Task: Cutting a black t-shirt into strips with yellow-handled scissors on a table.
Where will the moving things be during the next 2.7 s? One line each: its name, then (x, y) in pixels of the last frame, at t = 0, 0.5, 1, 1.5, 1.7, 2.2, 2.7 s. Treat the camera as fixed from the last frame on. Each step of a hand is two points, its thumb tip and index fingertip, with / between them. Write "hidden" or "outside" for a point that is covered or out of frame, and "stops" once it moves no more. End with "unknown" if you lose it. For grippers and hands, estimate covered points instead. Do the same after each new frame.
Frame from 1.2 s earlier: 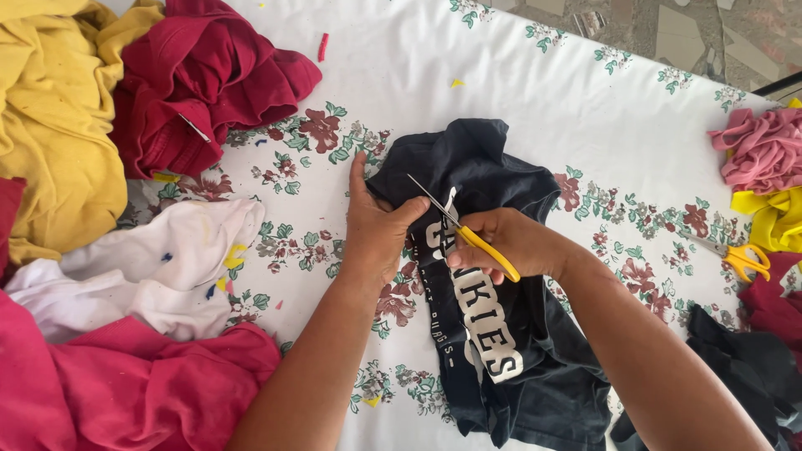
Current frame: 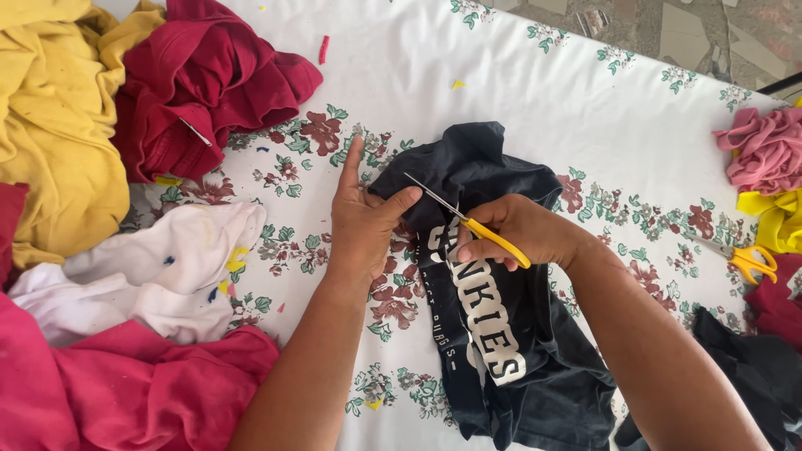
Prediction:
yellow-handled scissors: (467, 222) (458, 221) (455, 222) (448, 216) (444, 215) (440, 212) (471, 235)
left hand: (419, 192)/(356, 142) (425, 202)/(362, 136) (428, 202)/(374, 127) (435, 214)/(414, 149) (436, 222)/(424, 161) (438, 230)/(434, 173) (432, 210)/(395, 147)
right hand: (460, 260)/(458, 246) (448, 257)/(446, 241) (445, 256)/(449, 248) (437, 253)/(449, 247) (429, 251)/(443, 244) (422, 238)/(442, 251) (449, 267)/(456, 255)

